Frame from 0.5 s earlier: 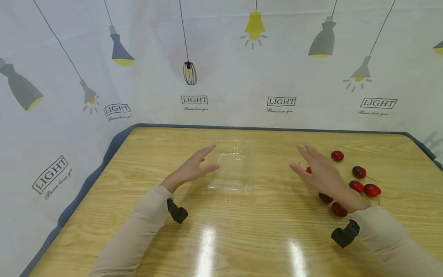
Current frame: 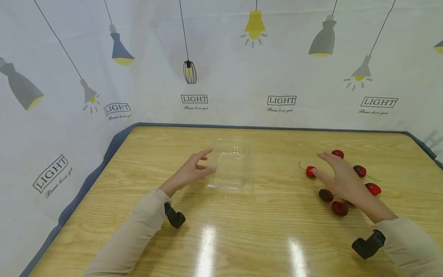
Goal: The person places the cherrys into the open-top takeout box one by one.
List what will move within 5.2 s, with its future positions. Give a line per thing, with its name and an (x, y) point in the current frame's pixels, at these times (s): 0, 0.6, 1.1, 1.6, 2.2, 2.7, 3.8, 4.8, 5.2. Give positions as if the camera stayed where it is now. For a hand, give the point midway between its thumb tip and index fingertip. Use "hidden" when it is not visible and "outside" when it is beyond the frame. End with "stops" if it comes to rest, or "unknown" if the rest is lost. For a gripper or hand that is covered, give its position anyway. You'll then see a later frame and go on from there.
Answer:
right hand: (311, 160) (321, 167) (335, 171) (343, 180) (338, 192) (335, 195) (334, 196) (340, 202) (341, 205)

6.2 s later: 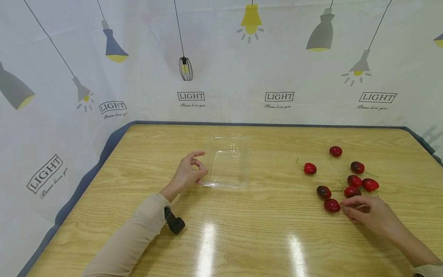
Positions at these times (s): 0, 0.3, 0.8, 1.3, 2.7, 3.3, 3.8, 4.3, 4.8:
dark red cherry: (332, 205) (331, 206) (328, 204) (325, 203) (319, 190) (321, 193) (318, 192) (315, 186) (310, 181)
right hand: (337, 205) (337, 206) (335, 204) (334, 201) (330, 189) (325, 185) (320, 183) (318, 178) (311, 172)

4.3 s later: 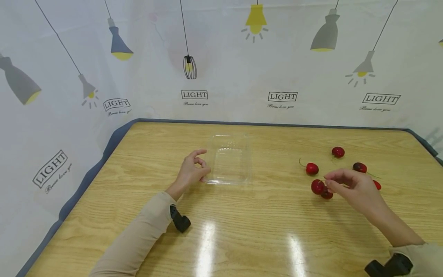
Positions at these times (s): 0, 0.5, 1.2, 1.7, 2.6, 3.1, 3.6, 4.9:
dark red cherry: (318, 186) (313, 181) (298, 178) (286, 173) (264, 168) (256, 162) (248, 156) (236, 144)
right hand: (320, 178) (313, 172) (298, 167) (286, 163) (264, 158) (257, 152) (248, 146) (235, 134)

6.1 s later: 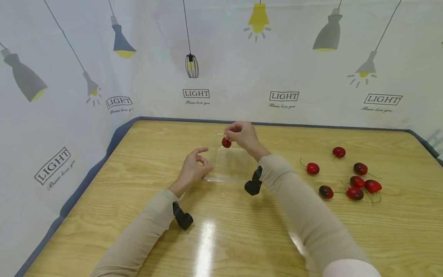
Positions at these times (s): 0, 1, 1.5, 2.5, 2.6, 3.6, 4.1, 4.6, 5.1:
right hand: (226, 133) (226, 137) (226, 139) (223, 140) (224, 140) (222, 146) (225, 150) (231, 151) (239, 152)

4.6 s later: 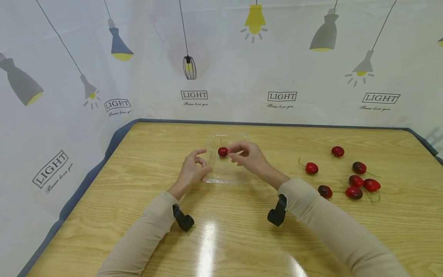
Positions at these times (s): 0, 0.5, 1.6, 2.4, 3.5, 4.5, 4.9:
right hand: (229, 152) (237, 153) (273, 155) (307, 161) (333, 171) (333, 177) (331, 180)

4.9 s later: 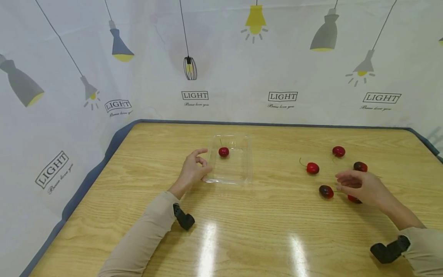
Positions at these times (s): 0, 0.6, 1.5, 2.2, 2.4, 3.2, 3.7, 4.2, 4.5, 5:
red and black cherry: (354, 199) (354, 199) (355, 200) (354, 198) (353, 198) (350, 197) (349, 193) (346, 188) (345, 186) (344, 183)
right hand: (331, 180) (333, 182) (335, 181) (336, 180) (336, 180) (337, 179) (339, 178) (340, 176) stops

